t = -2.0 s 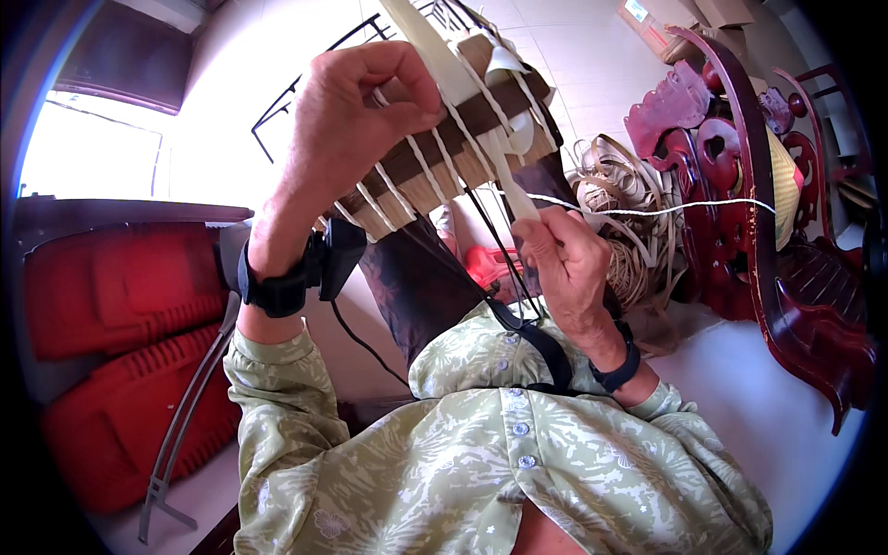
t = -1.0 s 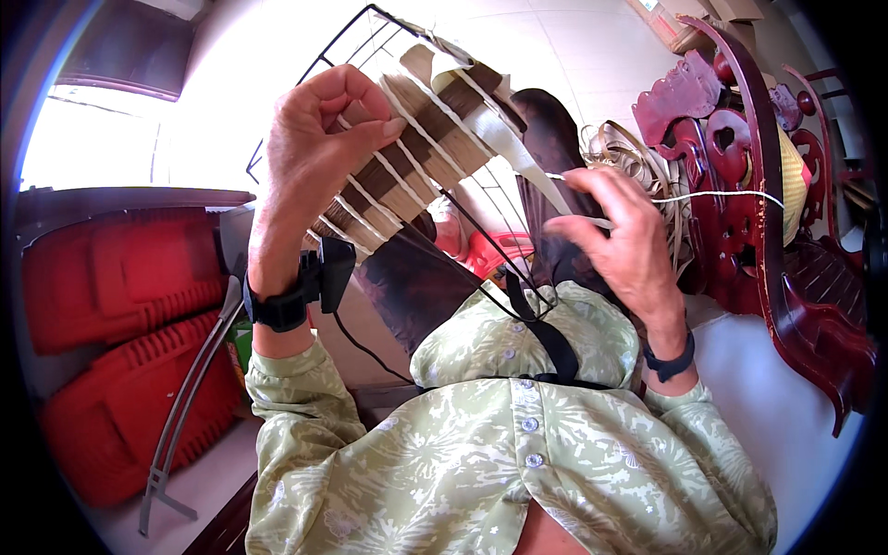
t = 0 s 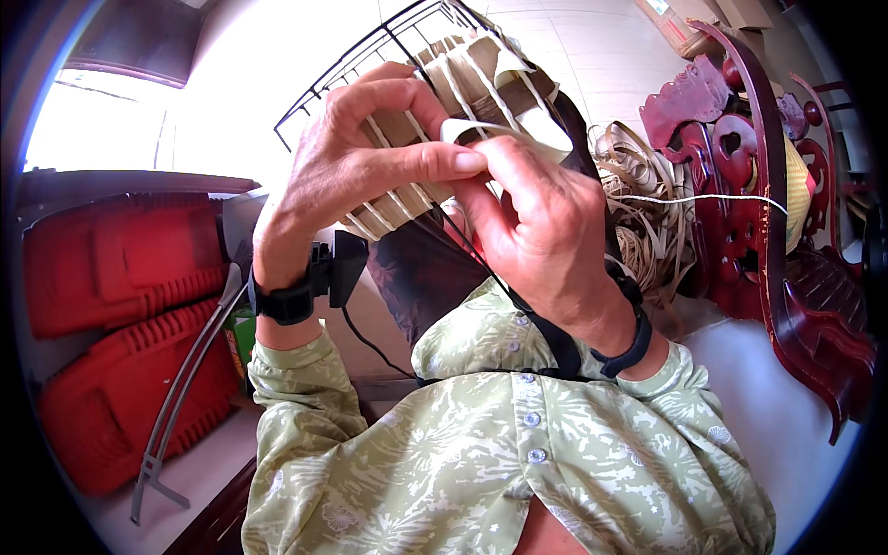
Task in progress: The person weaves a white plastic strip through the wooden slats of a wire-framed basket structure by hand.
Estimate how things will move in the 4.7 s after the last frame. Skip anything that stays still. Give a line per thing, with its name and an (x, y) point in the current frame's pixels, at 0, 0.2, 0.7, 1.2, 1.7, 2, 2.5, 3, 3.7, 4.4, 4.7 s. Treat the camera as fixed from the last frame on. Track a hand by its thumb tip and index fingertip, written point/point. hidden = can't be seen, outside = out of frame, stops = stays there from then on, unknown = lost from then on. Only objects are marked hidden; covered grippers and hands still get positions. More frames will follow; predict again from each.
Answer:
wire-framed woven basket: (430, 118) (433, 117) (437, 119) (431, 125) (437, 121) (441, 114) (451, 115) (458, 120) (466, 118) stops
white plastic strip: (479, 132) (478, 172) (482, 160) (480, 178) (486, 194) (489, 174) (490, 159) (496, 180) (499, 199) (521, 195) (531, 189)
left hand: (469, 177)/(432, 142) (461, 167)/(438, 137) (458, 174)/(450, 132) (454, 165)/(461, 130) (453, 181)/(459, 156) (454, 177)/(456, 160) (454, 193)/(458, 168) (485, 210)/(469, 167) (488, 199)/(471, 166) (493, 139)/(492, 120) (501, 144)/(490, 129)
right hand: (454, 185)/(473, 167) (499, 244)/(516, 221) (502, 163)/(501, 119) (514, 145)/(515, 118) (517, 171)/(529, 162) (564, 146)/(578, 139) (489, 202)/(536, 144) (498, 197)/(515, 186) (512, 216)/(512, 199) (548, 215)/(548, 219) (549, 208)/(558, 223)

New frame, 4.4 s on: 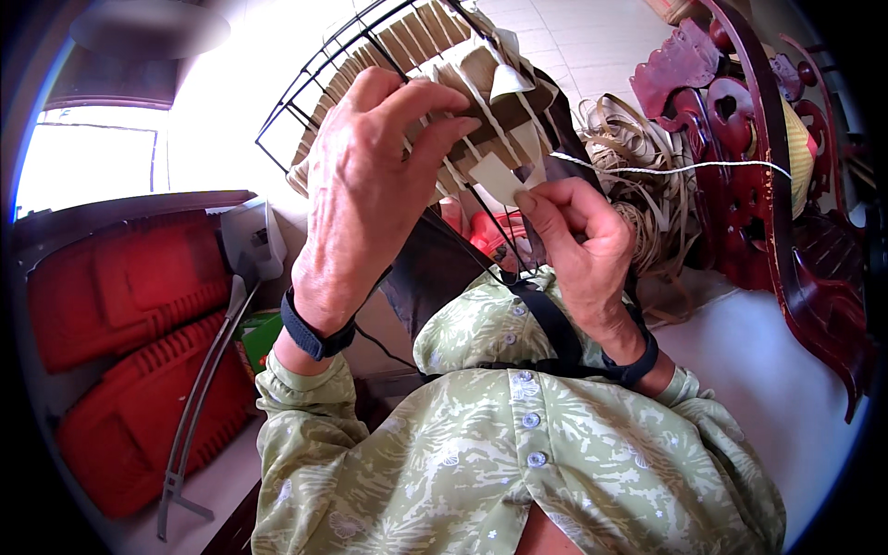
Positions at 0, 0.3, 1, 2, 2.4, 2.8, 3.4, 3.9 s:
wire-framed woven basket: (427, 108) (431, 109) (441, 117) (407, 120) (399, 125) (413, 125) (436, 129) (421, 121)
white plastic strip: (499, 180) (509, 173) (509, 153) (472, 121) (470, 128) (466, 139) (514, 205) (500, 223)
left hand: (455, 126)/(452, 107) (466, 130)/(454, 116) (457, 99)/(462, 93) (419, 60)/(419, 38) (404, 53)/(412, 45) (428, 83)/(428, 67) (442, 130)/(434, 109) (407, 147)/(409, 136)
right hand: (528, 200)/(530, 204) (528, 192)/(541, 206) (522, 149)/(530, 165) (497, 141)/(505, 114) (503, 134)/(506, 128) (499, 131)/(500, 128) (475, 51)/(481, 43) (444, 45)/(453, 69)

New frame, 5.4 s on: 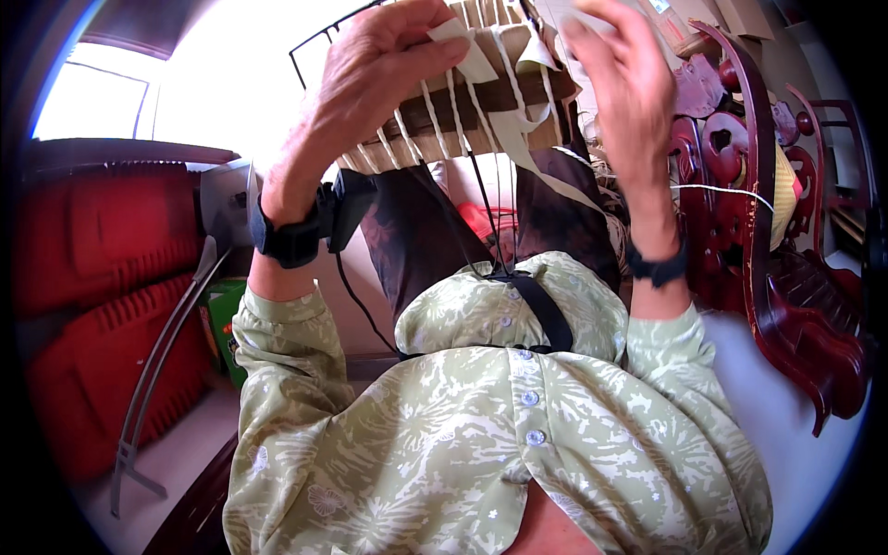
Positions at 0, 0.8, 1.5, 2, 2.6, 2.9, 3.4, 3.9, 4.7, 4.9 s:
wire-framed woven basket: (451, 104) (463, 101) (460, 92) (464, 90) (471, 75) (474, 75) (468, 76) (454, 87) (388, 45) (454, 85)
white plastic strip: (516, 146) (478, 138) (500, 134) (502, 134) (477, 163) (478, 163) (425, 92) (343, 136) (429, 237) (536, 239)
left hand: (456, 43)/(443, 29) (447, 26)/(435, 20) (451, 19)/(435, 37) (499, 60)/(473, 44) (445, 91)/(441, 53) (434, 83)/(424, 51) (444, 107)/(424, 70) (366, 139)/(359, 118) (445, 230)/(434, 206) (543, 276)/(552, 220)
right hand: (567, 28)/(569, 24) (469, 185)/(491, 189) (510, 178)/(521, 181) (515, 160)/(531, 175) (510, 211)/(525, 206) (514, 212)/(527, 210) (497, 170)/(517, 173) (567, 155)/(542, 164) (506, 34)/(481, 32) (546, 19)/(512, 10)

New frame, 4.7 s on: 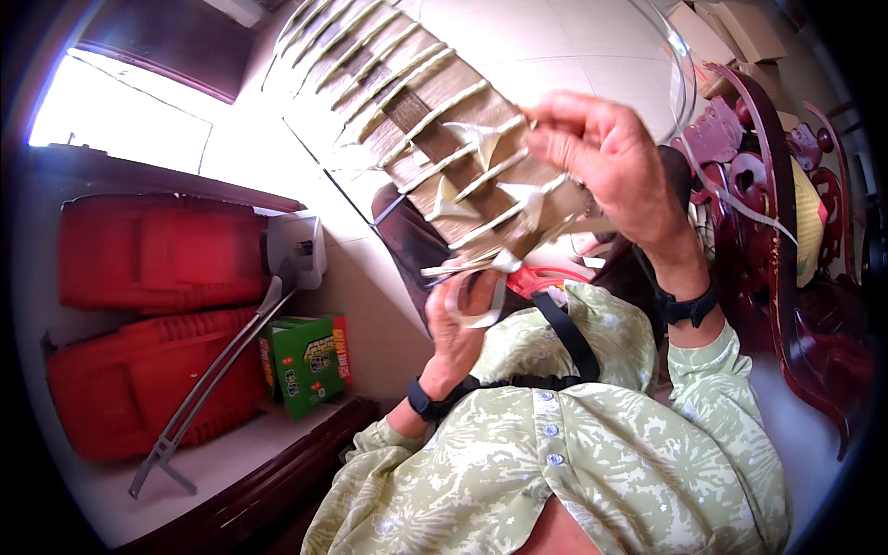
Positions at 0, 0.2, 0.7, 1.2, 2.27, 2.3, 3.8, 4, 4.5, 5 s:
wire-framed woven basket: (444, 139) (495, 170) (518, 189) (571, 268) (624, 216) (622, 213) (586, 209) (567, 197) (566, 212) (542, 181)
white plastic strip: (479, 291) (571, 293) (602, 298) (683, 325) (665, 279) (663, 277) (640, 311) (655, 300) (659, 292) (713, 251)
left hand: (492, 286)/(483, 266) (574, 324)/(579, 276) (487, 388)/(514, 368) (582, 211)/(566, 149) (611, 148)/(603, 163) (611, 149)/(602, 166) (547, 156)/(545, 188) (514, 143)/(522, 170) (536, 165)/(540, 193) (462, 150)/(475, 151)
right hand: (526, 139)/(510, 135) (557, 117)/(533, 110) (570, 132)/(557, 105) (558, 166)/(542, 144) (671, 283)/(681, 312) (671, 286)/(682, 315) (667, 301)/(680, 320) (705, 300)/(702, 317) (676, 310)/(679, 336) (850, 346)/(835, 371)

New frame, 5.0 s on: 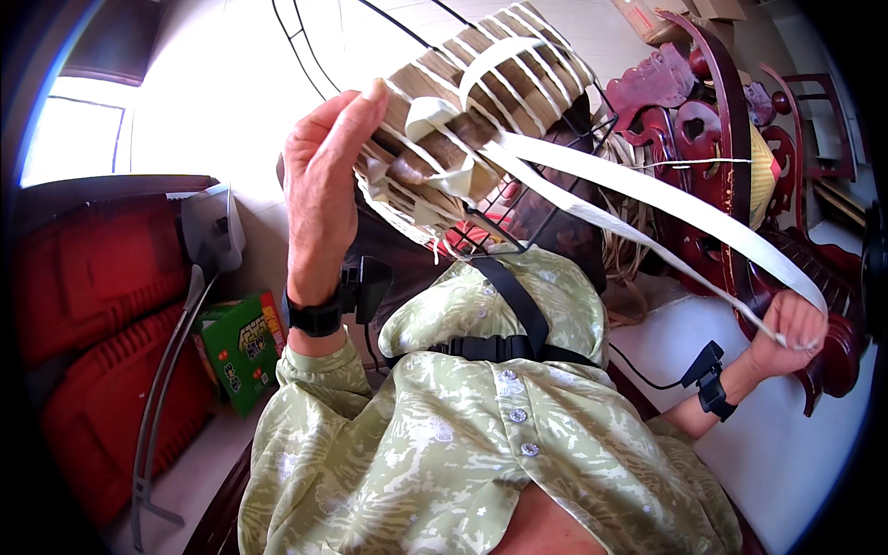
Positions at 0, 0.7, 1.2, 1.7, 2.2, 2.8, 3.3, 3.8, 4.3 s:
wire-framed woven basket: (472, 128) (469, 144) (478, 139) (462, 139) (480, 144) (478, 142) (491, 142) (482, 140) (471, 144)
white plastic strip: (666, 201) (601, 240) (647, 198) (644, 204) (605, 201) (649, 208) (625, 248) (527, 212) (656, 224)
left hand: (368, 97)/(386, 96) (379, 125)/(402, 126) (371, 132)/(391, 132) (356, 137)/(377, 130) (383, 141)/(402, 148) (372, 154)/(391, 160) (378, 159)/(396, 157) (378, 167)/(393, 176) (372, 173)/(387, 193)
right hand: (817, 315)/(801, 336) (684, 311)/(677, 326) (740, 225)/(736, 218) (778, 275)/(762, 254) (692, 191)/(695, 166) (776, 237)/(759, 211) (756, 207)/(757, 192) (560, 223)/(568, 216) (794, 241)/(792, 240)

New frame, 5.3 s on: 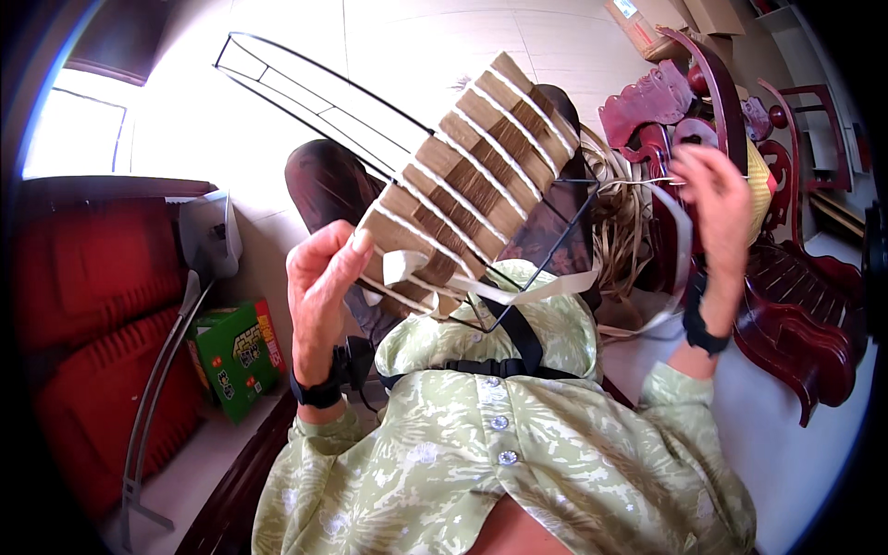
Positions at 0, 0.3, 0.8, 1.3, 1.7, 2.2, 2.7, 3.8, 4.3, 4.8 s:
wire-framed woven basket: (458, 191) (452, 188) (556, 224) (510, 228) (516, 228) (531, 221) (512, 224) (525, 223) (519, 264) (413, 249)
left hand: (363, 234)/(363, 268) (362, 223)/(372, 251) (621, 107)/(590, 111) (419, 120)/(435, 128) (319, 259)/(341, 252) (428, 278)/(426, 262) (480, 256)/(478, 238) (563, 154)/(518, 162) (482, 300)/(468, 260) (342, 328)/(313, 315)
right hand: (698, 161)/(688, 152) (584, 115)/(568, 106) (662, 123)/(644, 134) (649, 150)/(630, 160) (663, 225)/(666, 226) (659, 195)/(647, 200) (649, 157)/(629, 170) (666, 165)/(646, 166) (640, 195)/(640, 193) (481, 339)/(496, 308)

